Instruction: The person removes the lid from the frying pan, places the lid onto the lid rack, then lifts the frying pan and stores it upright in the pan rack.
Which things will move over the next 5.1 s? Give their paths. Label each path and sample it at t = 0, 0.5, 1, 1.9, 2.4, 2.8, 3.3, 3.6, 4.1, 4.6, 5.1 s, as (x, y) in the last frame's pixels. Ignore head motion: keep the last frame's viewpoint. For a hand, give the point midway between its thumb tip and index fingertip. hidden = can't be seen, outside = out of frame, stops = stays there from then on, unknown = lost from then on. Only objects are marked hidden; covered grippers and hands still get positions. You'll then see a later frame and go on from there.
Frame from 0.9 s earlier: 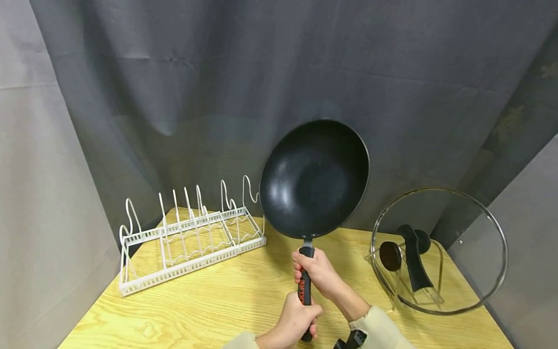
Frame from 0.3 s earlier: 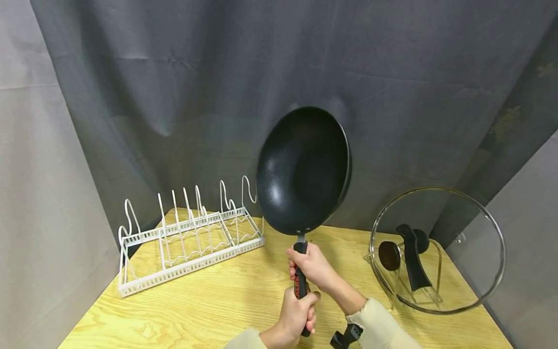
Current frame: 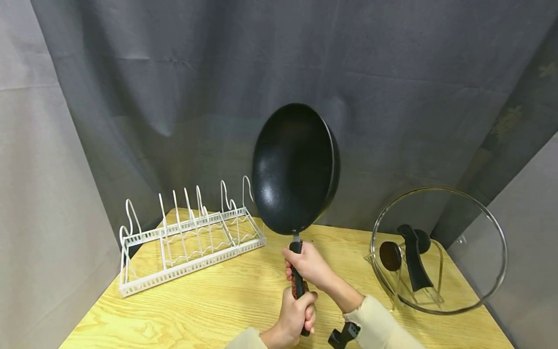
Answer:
black frying pan: (296, 173) (279, 167) (265, 170) (248, 178) (243, 186) (241, 192) (241, 200) (240, 200) (239, 200) stops
left hand: (321, 296) (311, 291) (300, 291) (290, 286) (286, 287) (284, 288) (284, 289) (283, 288) (282, 286) (280, 281) (281, 277)
right hand: (292, 255) (281, 253) (271, 254) (262, 256) (258, 257) (256, 260) (256, 263) (257, 264) (254, 260) (254, 255) (255, 253)

